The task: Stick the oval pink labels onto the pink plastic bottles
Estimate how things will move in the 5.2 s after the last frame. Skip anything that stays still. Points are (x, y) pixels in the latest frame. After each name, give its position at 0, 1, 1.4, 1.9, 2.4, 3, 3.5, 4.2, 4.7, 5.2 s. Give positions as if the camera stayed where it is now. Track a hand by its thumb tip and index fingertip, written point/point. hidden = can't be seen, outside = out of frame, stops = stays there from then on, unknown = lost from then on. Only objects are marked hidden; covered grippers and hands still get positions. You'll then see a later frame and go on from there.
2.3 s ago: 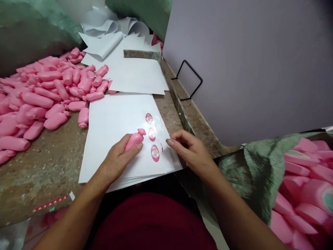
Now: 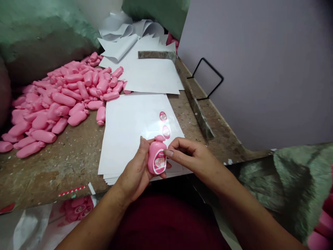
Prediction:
pink plastic bottle: (157, 156) (141, 149) (149, 156) (149, 156) (150, 156) (148, 152) (144, 151) (73, 197) hidden hidden
pink plastic bottle: (101, 115) (101, 115) (101, 115) (101, 115) (101, 115) (101, 115) (101, 115) (101, 115) (101, 116) (85, 114)
black pen-like tool: hidden (182, 153) (180, 153) (172, 152) (171, 152) (168, 153) (176, 151) (176, 151) (192, 139) (186, 136)
oval pink label: (160, 161) (163, 154) (158, 159) (152, 160) (151, 159) (151, 159) (144, 154) hidden hidden hidden
left hand: (148, 134)/(164, 141) (159, 151)/(148, 137) (139, 137)/(153, 139) (139, 140)/(153, 139) (140, 140)/(154, 138) (155, 147)/(153, 140) (157, 156)/(149, 140) (81, 200)/(91, 181) (98, 121)/(104, 115) (94, 121)/(94, 117)
right hand: (163, 151)/(170, 159) (163, 155)/(170, 161) (159, 156)/(167, 162) (154, 155)/(162, 163) (152, 155)/(162, 163) (152, 154)/(159, 161) (161, 152)/(167, 154) (160, 152)/(165, 151) (177, 138)/(180, 137) (179, 134)/(177, 130)

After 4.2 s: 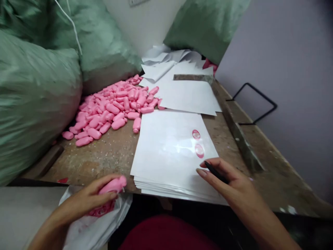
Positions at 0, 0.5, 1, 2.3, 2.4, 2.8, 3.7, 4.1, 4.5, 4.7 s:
pink plastic bottle: (137, 125) (137, 124) (128, 121) (197, 168) (197, 168) (197, 168) (184, 139) (190, 158) (193, 164) (193, 164)
black pen-like tool: (216, 172) (235, 165) (225, 160) (211, 153) (211, 153) (211, 152) (241, 164) (231, 161) (221, 162) (220, 159)
oval pink label: (200, 151) (200, 151) (200, 151) (200, 151) (200, 151) (200, 151) (210, 155) (210, 169) (199, 171) (198, 169)
white label backing sheet: (174, 146) (174, 146) (174, 146) (174, 146) (174, 146) (174, 146) (167, 145) (172, 147) stops
left hand: (120, 190)/(125, 177) (136, 128)/(141, 124) (134, 127)/(133, 124) (191, 169)/(201, 160) (191, 169)/(201, 161) (191, 169)/(201, 161) (191, 141)/(188, 139) (197, 150)/(196, 146) (185, 142)/(198, 150) (186, 142)/(199, 150)
right hand: (197, 168)/(200, 169) (216, 159)/(218, 159) (216, 156)/(213, 152) (206, 151)/(204, 151) (207, 151)/(204, 151) (207, 151)/(203, 150) (218, 161)/(211, 154) (210, 159)/(212, 151) (204, 160)/(210, 148) (204, 158)/(210, 148)

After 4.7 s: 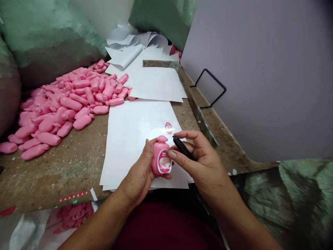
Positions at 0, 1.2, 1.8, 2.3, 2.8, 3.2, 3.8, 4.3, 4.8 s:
pink plastic bottle: (161, 156) (161, 154) (80, 188) hidden hidden hidden hidden hidden hidden
pink plastic bottle: (101, 110) (101, 110) (101, 110) (101, 111) (101, 111) (131, 144) (168, 138) (169, 139) (166, 132)
black pen-like tool: (183, 148) (187, 145) (190, 142) (192, 147) (186, 134) (181, 129) (181, 127) stops
left hand: (150, 137)/(166, 140) (174, 163)/(165, 139) (85, 201)/(95, 182) (97, 114)/(100, 109) (113, 113)/(111, 113) (126, 146)/(128, 144) (159, 140)/(172, 138) (158, 141)/(171, 138) (161, 135)/(170, 130)
right hand: (169, 150)/(175, 137) (172, 146)/(178, 151) (175, 144)/(180, 147) (175, 146)/(179, 148) (179, 133)/(178, 136) (177, 128)/(173, 128) (176, 125)/(173, 125) (175, 124)/(172, 125) (174, 124)/(171, 122)

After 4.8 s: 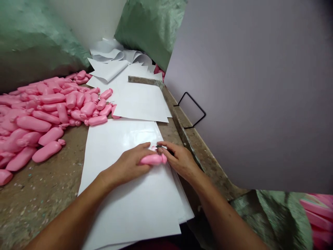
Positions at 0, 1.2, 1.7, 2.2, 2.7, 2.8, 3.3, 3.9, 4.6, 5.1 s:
pink plastic bottle: (152, 160) (133, 186) (125, 211) (128, 215) (135, 231) (135, 231) (137, 229) (136, 222) (129, 218) (126, 218)
black pen-like tool: (165, 149) (172, 192) (176, 201) (188, 198) (166, 207) (165, 207) (163, 205) (162, 205) (169, 207) (164, 205)
oval pink label: (155, 149) (154, 193) (145, 201) (165, 207) (145, 219) (144, 219) (143, 215) (143, 217) (133, 207) (131, 200)
left hand: (147, 164)/(157, 157) (151, 189)/(142, 177) (148, 209)/(136, 188) (134, 193)/(139, 179) (122, 191)/(141, 184) (121, 191)/(141, 185) (123, 191)/(142, 184) (136, 199)/(142, 183) (139, 205)/(134, 179) (115, 186)/(132, 181)
right hand: (161, 149)/(157, 144) (163, 204)/(155, 191) (159, 202)/(160, 202) (164, 203)/(168, 205) (144, 212)/(155, 219) (144, 212)/(155, 220) (143, 209)/(152, 217) (143, 209)/(152, 216) (151, 209)/(154, 213) (148, 206)/(147, 204)

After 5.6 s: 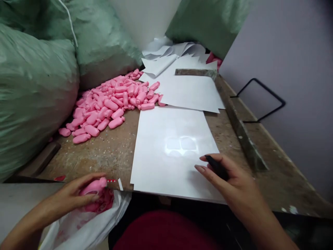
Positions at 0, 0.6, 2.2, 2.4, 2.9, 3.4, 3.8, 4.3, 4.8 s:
pink plastic bottle: (116, 122) (116, 122) (116, 122) (116, 122) (120, 121) (168, 150) stops
black pen-like tool: (216, 167) (201, 198) (202, 102) (203, 105) (203, 149) (195, 169) (192, 168) stops
white label backing sheet: (174, 149) (173, 147) (189, 85) (188, 89) (190, 92) stops
left hand: (102, 190)/(105, 175) (124, 159)/(126, 154) (122, 158)/(126, 154) (112, 132)/(116, 128) (120, 126)/(120, 121) (176, 153)/(170, 145) (171, 149)/(167, 143) (168, 146)/(167, 142) (167, 147)/(167, 141)
right hand: (199, 165)/(200, 163) (200, 195)/(187, 192) (198, 103)/(202, 103) (206, 105)/(199, 104) (192, 149)/(191, 146) (190, 168)/(189, 168) (187, 166)/(187, 169) (185, 165)/(185, 168) (185, 163)/(185, 166)

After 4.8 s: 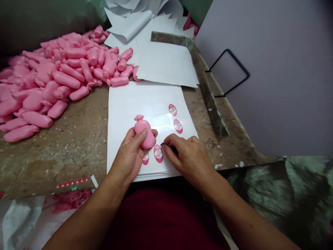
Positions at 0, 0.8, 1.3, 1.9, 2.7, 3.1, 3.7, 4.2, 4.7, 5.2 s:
pink plastic bottle: (145, 133) (144, 133) (143, 133) (144, 133) (156, 181) (161, 193) (159, 191) stops
black pen-like tool: (170, 147) (173, 149) (171, 149) (171, 148) (171, 163) (169, 169) (168, 167) stops
left hand: (146, 130)/(145, 124) (146, 128)/(144, 123) (146, 130)/(145, 123) (146, 129)/(146, 124) (155, 185)/(162, 175) (150, 191)/(161, 184) stops
right hand: (165, 144)/(165, 146) (167, 146)/(167, 149) (164, 147)/(164, 149) (166, 145)/(166, 148) (172, 161)/(165, 160) (171, 165)/(166, 167) (171, 165)/(167, 166) (167, 165)/(163, 166) stops

